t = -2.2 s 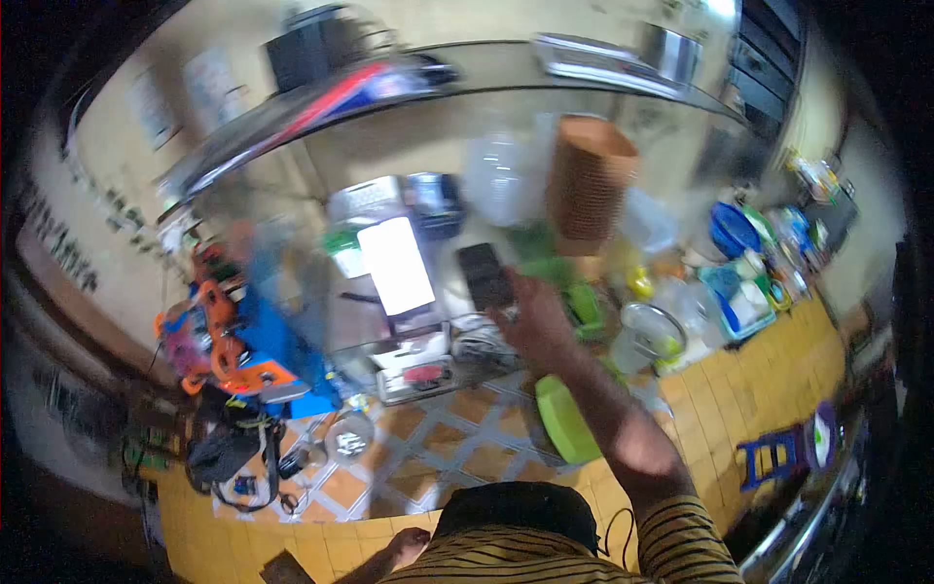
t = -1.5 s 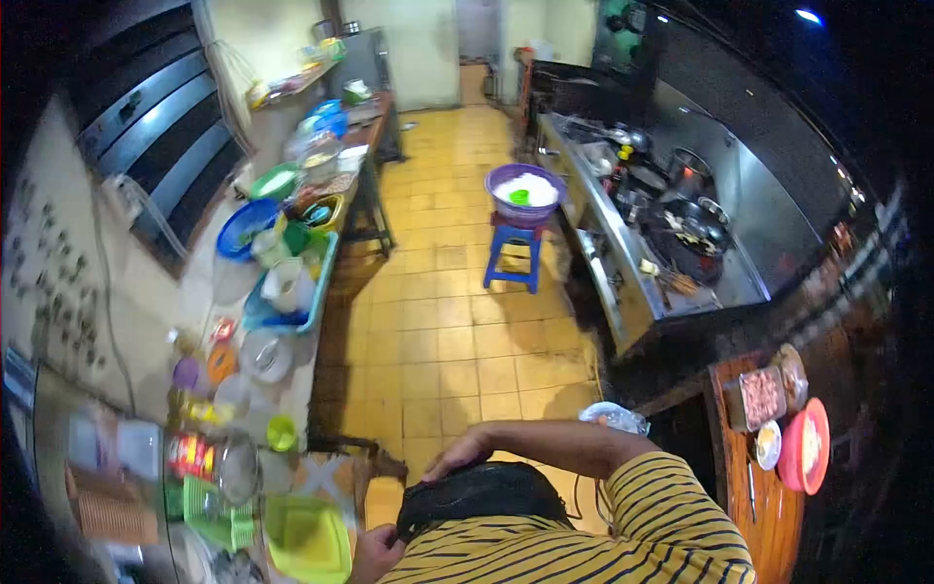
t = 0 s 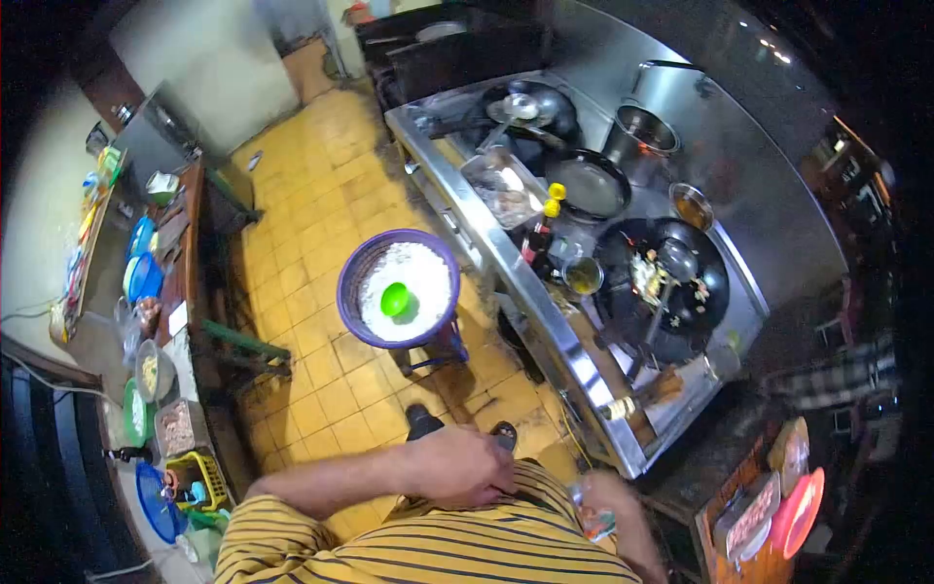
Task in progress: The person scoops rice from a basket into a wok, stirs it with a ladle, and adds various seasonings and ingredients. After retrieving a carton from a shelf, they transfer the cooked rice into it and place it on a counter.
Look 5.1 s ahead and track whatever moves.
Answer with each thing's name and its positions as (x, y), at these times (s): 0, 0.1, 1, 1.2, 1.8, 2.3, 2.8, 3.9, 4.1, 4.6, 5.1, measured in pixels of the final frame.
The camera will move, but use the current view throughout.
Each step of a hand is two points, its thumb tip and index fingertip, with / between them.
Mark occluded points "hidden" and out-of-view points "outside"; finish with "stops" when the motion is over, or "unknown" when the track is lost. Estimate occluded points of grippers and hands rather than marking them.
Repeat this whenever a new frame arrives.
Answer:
small green plastic bowl: (395, 301) (395, 301) (385, 259) (379, 276) (408, 281) (394, 303) (383, 305) (686, 258) (708, 279) (434, 276) (397, 286)
long metal ladle: (664, 296) (664, 296) (664, 296) (664, 296) (664, 296) (664, 296) (664, 296) (664, 296) (664, 296) (664, 296) (683, 298)
left hand: (498, 500)/(513, 495) (478, 456)/(492, 448) (353, 316)/(342, 301) (354, 317)/(344, 301) (363, 328)/(354, 323) (371, 328)/(370, 326) (353, 319)/(340, 313) (658, 253)/(660, 259) (608, 289)/(609, 296) (423, 283)/(429, 286) (480, 333)/(477, 342)
right hand: (580, 495)/(583, 490) (556, 419)/(561, 416) (394, 277)/(386, 255) (388, 293)/(378, 273) (421, 286)/(410, 270) (404, 317)/(392, 299) (393, 309)/(384, 298) (670, 276)/(696, 251) (688, 283)/(722, 275) (663, 336)/(684, 330) (657, 359)/(679, 347)

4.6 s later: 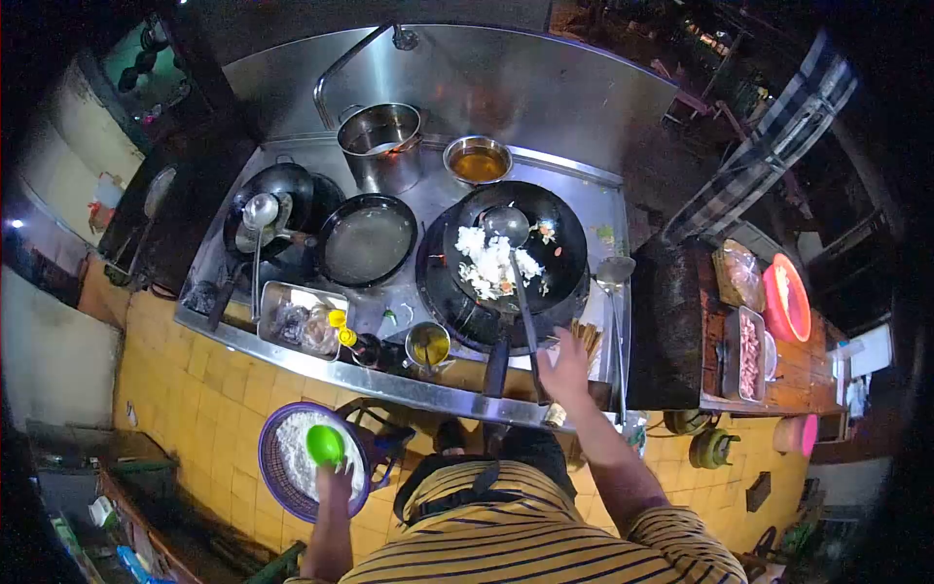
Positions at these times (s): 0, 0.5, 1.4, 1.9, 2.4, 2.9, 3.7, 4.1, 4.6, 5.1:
small green plastic bowl: (325, 444) (310, 468) stops
black wok with long handle: (512, 248) (512, 248) (527, 248) (520, 271) (509, 275) (510, 266) (512, 253) (511, 255) (502, 257) (503, 257)
long metal ladle: (522, 299) (535, 304) (562, 302) (594, 324) (562, 343) (554, 306) (567, 283) (575, 285) (551, 279) (525, 304)
left hand: (324, 456)/(330, 450) (398, 471)/(403, 469) (504, 357)/(508, 361) (509, 368)/(510, 374) (498, 394)/(494, 404) (502, 359)/(506, 365) (487, 376)/(499, 381) (487, 378)/(499, 383) (490, 376)/(504, 382) (489, 363)/(504, 368)
right hand: (544, 349)/(559, 327) (554, 379)/(566, 347) (593, 365)/(592, 344) (622, 382)/(621, 351) (612, 420)/(610, 385) (574, 368)/(576, 347) (583, 344)/(589, 324) (588, 350)/(595, 330) (567, 342)/(572, 321) (557, 360)/(553, 345)

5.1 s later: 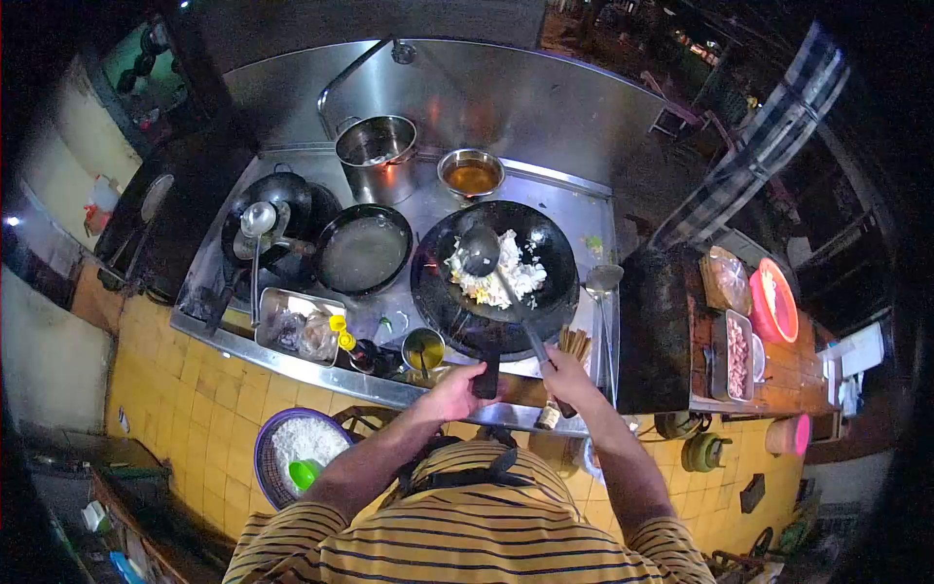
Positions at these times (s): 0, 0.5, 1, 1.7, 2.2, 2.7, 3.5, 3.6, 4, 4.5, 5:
black wok with long handle: (496, 264) (495, 269) (502, 287) (500, 275) (500, 270) (502, 264) (500, 262) (500, 263) (499, 264) (502, 288) (503, 291)
long metal ladle: (518, 308) (534, 329) (565, 367) (544, 312) (533, 319) (573, 313) (525, 296) (517, 306) (549, 302) (574, 318) (560, 356)
left hand: (484, 366)/(498, 371) (498, 355)/(502, 362) (490, 390)/(495, 390) (502, 365)/(504, 371) (488, 382)/(502, 389) (489, 381)/(503, 390) (487, 383)/(503, 391) (488, 383)/(503, 392) (495, 365)/(511, 379) (472, 413)/(471, 419) (469, 426)/(471, 425)
right hand: (549, 362)/(545, 348) (572, 388)/(571, 361) (628, 433)/(620, 399) (565, 364)/(564, 343) (577, 380)/(573, 357) (597, 374)/(602, 354) (546, 350)/(542, 339) (547, 356)/(542, 344) (565, 366)/(569, 350) (619, 397)/(619, 367) (609, 433)/(604, 397)

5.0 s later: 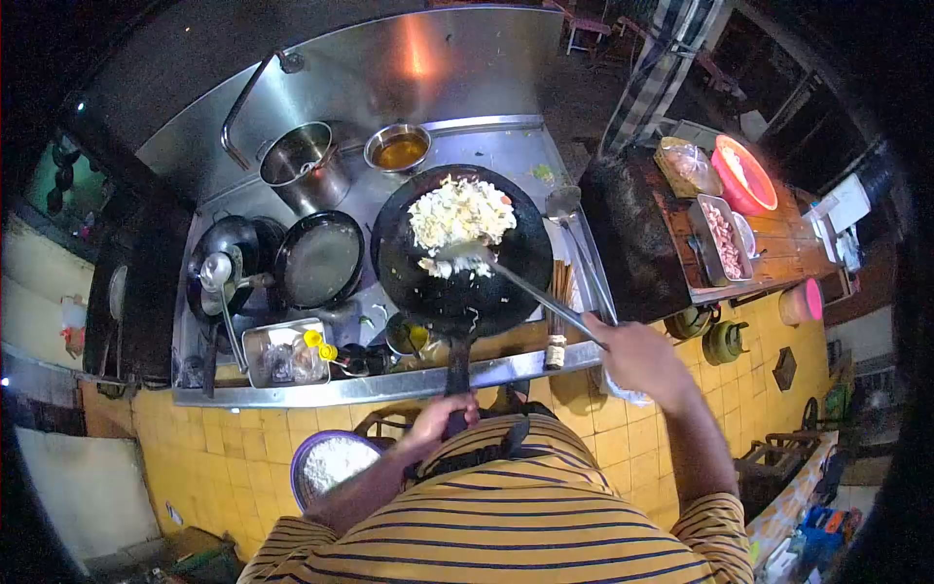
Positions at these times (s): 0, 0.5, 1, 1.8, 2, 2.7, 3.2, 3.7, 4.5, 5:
black wok with long handle: (461, 248) (459, 231) (458, 224) stops
long metal ladle: (534, 292) (555, 249) (501, 254) (527, 239) (509, 240) (492, 238) (507, 263) (519, 226) (533, 246) (493, 245)
left hand: (470, 393)/(473, 391) (477, 358)/(478, 363) (484, 340)/(496, 340) (478, 369)/(490, 364) (479, 369)/(490, 364) (478, 371)/(486, 363) (473, 377)/(477, 368) (378, 344)/(359, 306) (406, 328)/(401, 306) (395, 332)/(395, 317)
right hand: (613, 354)/(595, 318) (630, 316)/(615, 284) (547, 296)/(536, 283) (569, 290)/(566, 262) (547, 287)/(546, 266) (531, 279)/(529, 264) (561, 315)/(554, 297) (548, 278)/(549, 265) (567, 303)/(571, 280) (533, 297)/(532, 284)

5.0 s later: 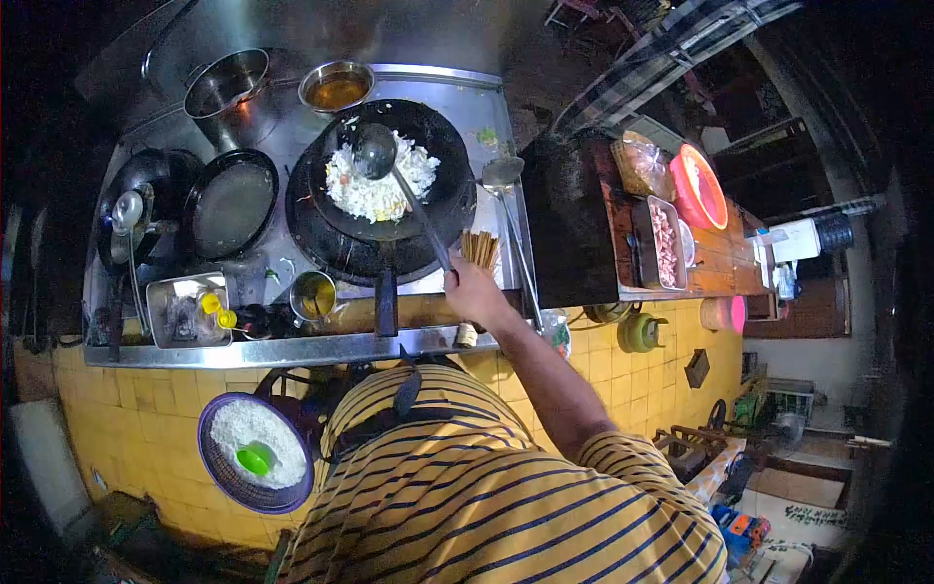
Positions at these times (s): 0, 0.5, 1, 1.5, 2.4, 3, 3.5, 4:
black wok with long handle: (384, 172) (384, 172) (384, 172) (384, 172) (380, 210) (377, 203) (388, 186) (389, 177)
long metal ladle: (417, 210) (455, 218) (412, 203) (437, 201) (442, 268) (467, 245) (443, 233) (446, 199)
left hand: (290, 320)/(292, 297) (313, 319)/(317, 306) (354, 323)/(358, 318) (376, 304)/(374, 300) (380, 369)/(383, 369) (380, 343)/(382, 345) (380, 316)/(395, 321) (380, 314)/(397, 314)
right hand: (453, 275)/(455, 259) (487, 287)/(491, 268) (442, 250)/(445, 254) (473, 281)/(475, 258) (524, 351)/(506, 304) (524, 344)/(518, 302) (495, 283)/(488, 268) (485, 256)/(483, 240)

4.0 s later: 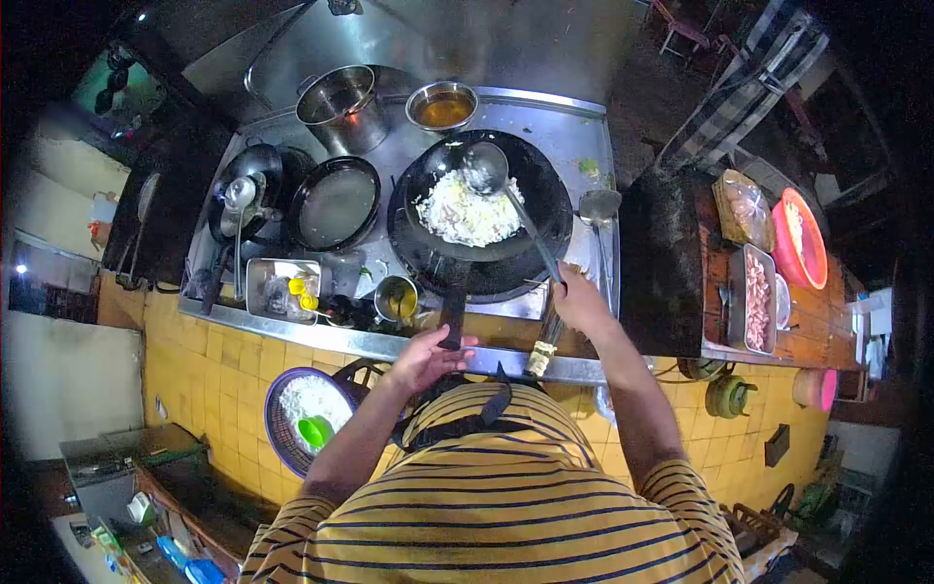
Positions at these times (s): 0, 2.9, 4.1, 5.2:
black wok with long handle: (476, 199) (407, 267) (479, 210) outside
long metal ladle: (527, 225) (497, 318) (531, 260) outside
left hand: (444, 325)/(464, 329) (442, 337)/(433, 344) (469, 324)/(475, 328) outside
right hand: (558, 287)/(561, 271) (565, 409)/(555, 361) (552, 311)/(550, 303) outside

